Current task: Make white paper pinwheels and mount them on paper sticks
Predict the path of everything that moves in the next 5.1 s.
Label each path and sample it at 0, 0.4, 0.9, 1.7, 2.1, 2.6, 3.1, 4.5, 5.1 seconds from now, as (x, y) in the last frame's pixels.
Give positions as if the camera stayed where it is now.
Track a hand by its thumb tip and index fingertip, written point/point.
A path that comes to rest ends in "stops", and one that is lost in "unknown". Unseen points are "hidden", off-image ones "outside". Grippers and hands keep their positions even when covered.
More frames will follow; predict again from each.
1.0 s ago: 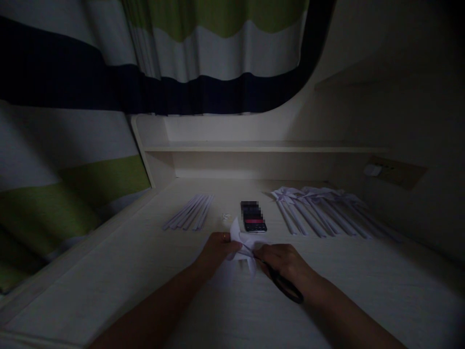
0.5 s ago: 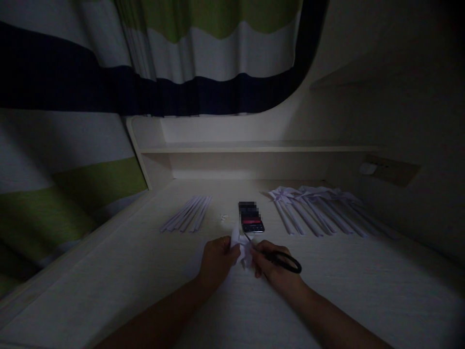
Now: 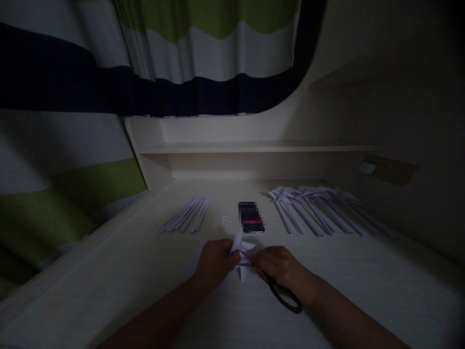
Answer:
white paper pinwheel: (242, 254) (240, 243) (244, 253) (242, 247) (240, 246) (240, 242) (243, 252) (243, 243) (241, 240)
black-handled scissors: (272, 282) (270, 262) (275, 284) (271, 275) (270, 278) (270, 261) (273, 282) (274, 274) (275, 274)
left hand: (236, 253)/(234, 261) (237, 247)/(235, 258) (238, 254)/(238, 264) (238, 250)/(239, 258) (238, 250)/(235, 262) (237, 248)/(238, 258) (238, 254)/(238, 264) (239, 246)/(238, 256) (239, 244)/(240, 250)
right hand: (256, 269)/(255, 273) (249, 252)/(252, 266) (256, 268)/(253, 274) (251, 261)/(251, 271) (249, 261)/(251, 270) (247, 250)/(252, 265) (253, 269)/(250, 272) (252, 258)/(252, 265) (250, 254)/(252, 263)

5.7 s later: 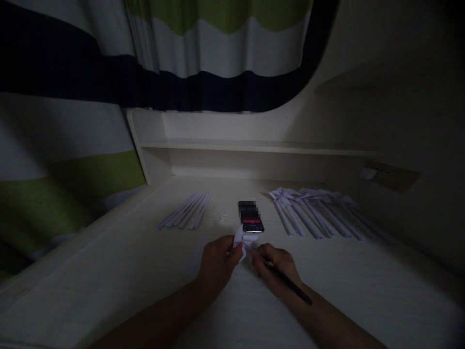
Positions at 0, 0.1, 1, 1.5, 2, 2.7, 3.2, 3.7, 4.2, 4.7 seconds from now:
white paper pinwheel: (243, 242) (244, 242) (245, 243) (247, 245) (244, 242) (214, 217) (199, 211) (200, 214) (205, 216) (206, 215)
black-handled scissors: (279, 274) (277, 266) (278, 265) (274, 281) (275, 263) (269, 262) (260, 279) stops
left hand: (241, 244)/(241, 253) (241, 244)/(242, 251) (239, 247)/(240, 253) (240, 248)/(239, 255) (240, 245)/(240, 254) (212, 220)/(213, 220) (196, 215)/(199, 215) (197, 217)/(201, 217) (202, 220)/(206, 219) (203, 218)/(207, 220)
right hand: (253, 254)/(254, 263) (251, 249)/(255, 263) (251, 250)/(255, 264) (253, 264)/(251, 269) (249, 247)/(254, 262) (268, 258)/(263, 259) (249, 235)/(247, 242) unknown

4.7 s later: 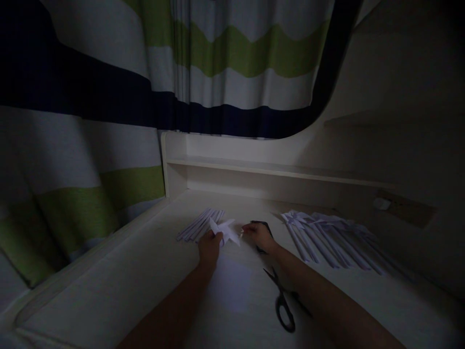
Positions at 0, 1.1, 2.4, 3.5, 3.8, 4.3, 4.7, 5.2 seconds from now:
white paper pinwheel: (225, 231) (219, 228) (258, 253) (259, 251) (263, 254) (263, 253) (260, 253) (266, 258)
left hand: (222, 233)/(224, 235) (215, 232)/(218, 232) (259, 258)/(261, 261) (259, 258)/(256, 269) (260, 262)/(260, 270) (262, 261)/(261, 268) (260, 260)/(259, 268) (262, 264)/(265, 264)
right hand: (243, 230)/(241, 231) (238, 225)/(237, 223) (267, 261)/(265, 262) (268, 265)/(263, 265) (268, 262)/(264, 264) (268, 262)/(266, 267) (268, 267)/(263, 267) (265, 257)/(268, 269)

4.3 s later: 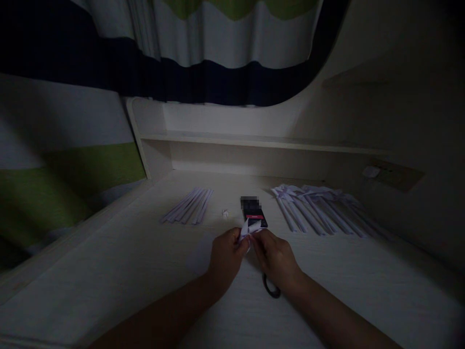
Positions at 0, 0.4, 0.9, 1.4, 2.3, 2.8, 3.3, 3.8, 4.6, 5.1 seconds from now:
white paper pinwheel: (249, 230) (247, 230) (252, 234) (248, 229) (247, 231) (246, 230) (247, 230) (244, 229) (254, 235) (282, 223)
left hand: (248, 238)/(247, 245) (246, 237)/(245, 245) (248, 241)/(252, 240) (247, 236)/(243, 246) (245, 239)/(245, 245) (246, 240)/(243, 247) (245, 241)/(239, 249) (244, 237)/(245, 241) (239, 222)/(237, 217) (221, 237)/(223, 230)
right hand: (254, 239)/(252, 243) (254, 243)/(249, 243) (251, 234)/(254, 245) (255, 242)/(244, 235) (253, 240)/(249, 241) (252, 239)/(249, 241) (252, 238)/(250, 242) (252, 240)/(249, 238) (263, 235)/(260, 234) (285, 219)/(285, 221)

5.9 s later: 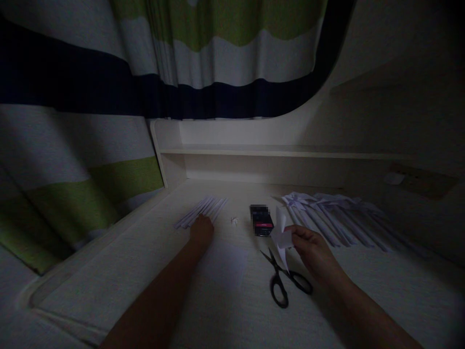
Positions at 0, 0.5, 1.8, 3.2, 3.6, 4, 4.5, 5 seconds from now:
white paper pinwheel: (281, 238) (284, 234) (276, 240) (269, 243) (269, 246) (266, 242) (247, 221) (240, 212)
rolled white paper stick: hidden (219, 196) (231, 250) (241, 283) (246, 275) (253, 265) (257, 282) (266, 262)
left hand: (211, 224)/(211, 224) (215, 215)/(219, 214) (237, 220)/(242, 232) (264, 245)/(262, 258) (265, 250)/(265, 266) (261, 245)/(261, 263) (247, 230)/(252, 237) unknown
right hand: (285, 234)/(284, 236) (288, 233)/(287, 233) (279, 237)/(280, 240) (277, 245)/(273, 244) (278, 245)/(277, 250) (278, 243)/(275, 242) (261, 248)/(262, 251) (256, 254)/(258, 259)

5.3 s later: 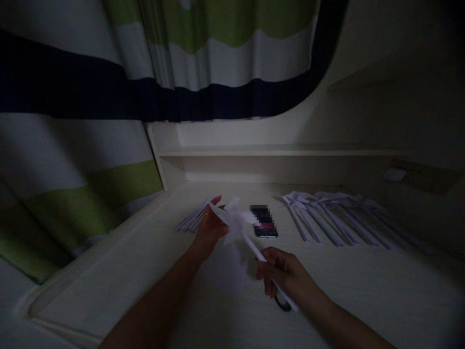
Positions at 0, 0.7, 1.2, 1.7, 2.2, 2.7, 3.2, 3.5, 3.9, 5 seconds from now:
white paper pinwheel: (234, 219) (233, 222) (231, 220) (231, 219) (230, 221) (245, 241) (257, 255) stops
rolled white paper stick: (267, 268) (267, 269) (266, 268) (266, 270) (264, 273) (254, 301) (275, 309) (279, 307) stops
left hand: (227, 228)/(219, 199) (229, 228)/(224, 207) (226, 229)/(218, 213) (228, 229)/(221, 212) (228, 233)/(221, 199) (244, 247)/(246, 222) (262, 254)/(265, 236) (263, 260)/(264, 234) (265, 259)/(265, 234) (262, 261)/(263, 233)
right hand: (256, 263)/(260, 268) (256, 266)/(261, 273) (258, 267)/(260, 271) (255, 266)/(259, 273) (253, 267)/(256, 273) (271, 249)/(270, 245) (267, 254)/(261, 252) (270, 253)/(262, 249) (270, 252)/(264, 251) (271, 250)/(266, 250)

